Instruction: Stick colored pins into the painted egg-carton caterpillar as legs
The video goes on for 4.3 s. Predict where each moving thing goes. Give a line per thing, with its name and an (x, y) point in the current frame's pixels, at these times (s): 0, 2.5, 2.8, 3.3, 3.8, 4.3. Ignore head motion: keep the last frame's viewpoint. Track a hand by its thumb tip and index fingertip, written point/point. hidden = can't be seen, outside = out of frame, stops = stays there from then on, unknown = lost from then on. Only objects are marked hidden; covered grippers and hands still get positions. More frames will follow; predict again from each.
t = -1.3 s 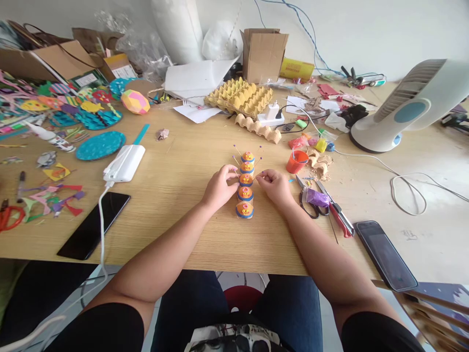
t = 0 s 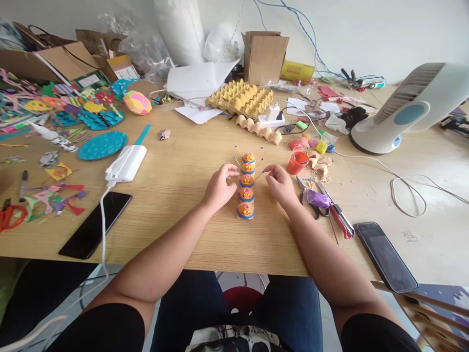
purple-tipped toothpick pin: hidden hidden (270, 177) (262, 181) (259, 184) (258, 185)
left hand: (232, 185)/(236, 170) (232, 172)/(233, 168) (250, 187)/(252, 181) (247, 182)/(248, 181) (248, 187)/(250, 186) (250, 188)/(252, 188)

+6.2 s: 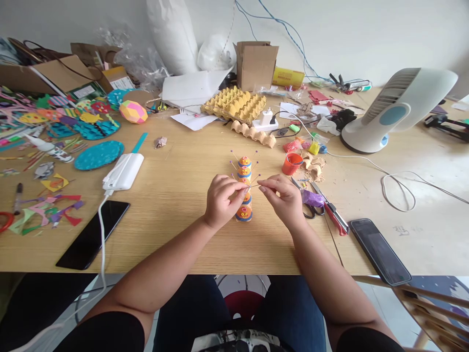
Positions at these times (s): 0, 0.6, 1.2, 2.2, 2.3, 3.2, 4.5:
right hand: (260, 186)/(256, 183) (260, 187)/(259, 183) (261, 187)/(258, 177) (268, 180)/(259, 185) (268, 180)/(259, 184) (253, 192)/(254, 191) (260, 185)/(259, 187)

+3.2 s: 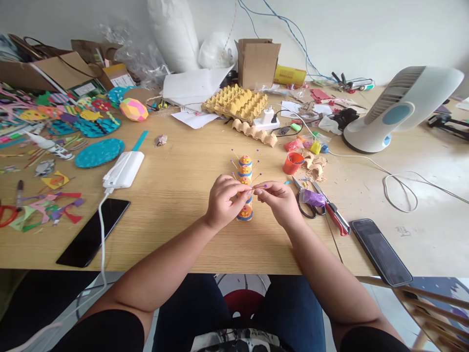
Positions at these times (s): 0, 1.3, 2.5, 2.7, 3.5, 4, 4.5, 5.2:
left hand: (249, 190)/(251, 190) (244, 189)/(247, 188) (240, 202)/(241, 191) stops
right hand: (254, 191)/(255, 190) (261, 184)/(260, 186) (256, 187)/(258, 190) (256, 188)/(258, 190) (254, 190)/(257, 192) (253, 191)/(255, 194) stops

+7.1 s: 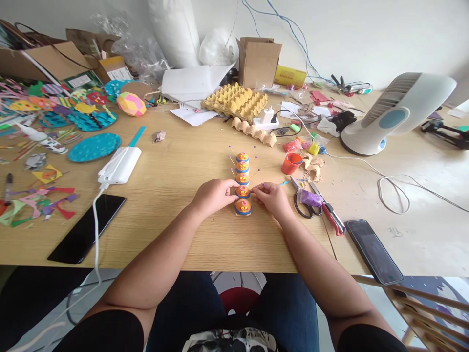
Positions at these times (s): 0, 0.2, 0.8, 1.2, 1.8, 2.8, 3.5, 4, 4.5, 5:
painted egg-carton caterpillar: (243, 184) (243, 184) (242, 183) (241, 181) (241, 172) stops
bag of purple clay: (311, 198) (311, 198) (311, 198) (311, 198) (311, 198) (311, 198) (311, 198) (313, 194) (314, 191) (265, 194)
purple-tipped toothpick pin: (251, 192) (252, 192) (252, 189) (252, 186) (255, 179) stops
thin wooden toothpick: hidden hidden hidden hidden hidden hidden (246, 191) (245, 186) stops
left hand: (239, 197)/(239, 189) (239, 197)/(239, 189) (239, 197)/(239, 187) (238, 194)/(238, 185) (232, 185)/(234, 179) (234, 177)/(228, 185) (244, 196)/(251, 184) (244, 191)/(246, 192) (239, 188)/(242, 185) (244, 187)/(244, 184)
right hand: (253, 190)/(252, 192) (253, 190)/(251, 192) (250, 191)/(253, 188) (253, 191)/(253, 185) (265, 189)/(262, 181) (288, 158)/(291, 157) (252, 190)/(250, 193) (281, 190)/(284, 180) (297, 195)/(305, 179) (247, 205)/(258, 179)

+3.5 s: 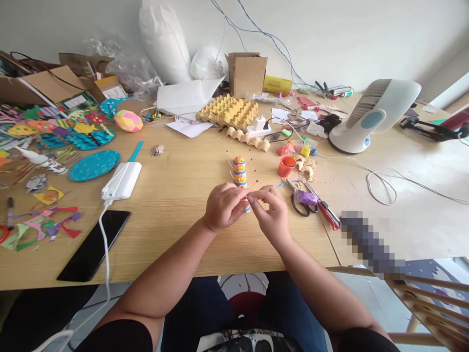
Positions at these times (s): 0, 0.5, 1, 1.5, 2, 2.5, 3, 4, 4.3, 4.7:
bag of purple clay: (308, 198) (308, 194) (309, 191) (264, 197) (261, 201) (262, 202) (259, 200) stops
thin wooden toothpick: (248, 197) (246, 192) (243, 188) (244, 189) (249, 196) (249, 195) hidden hidden hidden hidden
left hand: (246, 201)/(252, 189) (245, 196)/(247, 196) (241, 193)/(243, 191) (245, 192)/(244, 190) (251, 199)/(252, 203) (250, 200)/(248, 204) (253, 202)/(253, 199) stops
right hand: (253, 195)/(252, 198) (279, 193)/(281, 182) (293, 195)/(300, 180) (249, 209)/(257, 184) (249, 216)/(252, 188) (249, 213)/(252, 191) (249, 211)/(251, 187) stops

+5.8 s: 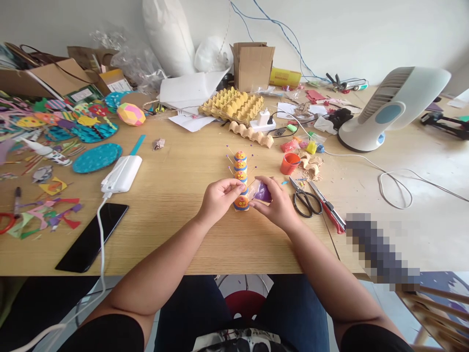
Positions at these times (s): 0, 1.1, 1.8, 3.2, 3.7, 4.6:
bag of purple clay: (261, 193) (309, 198) stops
thin wooden toothpick: hidden hidden hidden (259, 184) (255, 192) (254, 195)
left hand: (245, 188)/(244, 187) (246, 187)/(249, 188) (240, 184)/(247, 189) (244, 186)/(248, 187) (250, 196)/(251, 197) (251, 199)/(252, 200)
right hand: (249, 201)/(254, 179) (263, 187)/(260, 181) (262, 192)/(262, 197) (264, 185)/(262, 186) (264, 185)/(258, 192) (260, 190)/(255, 194)

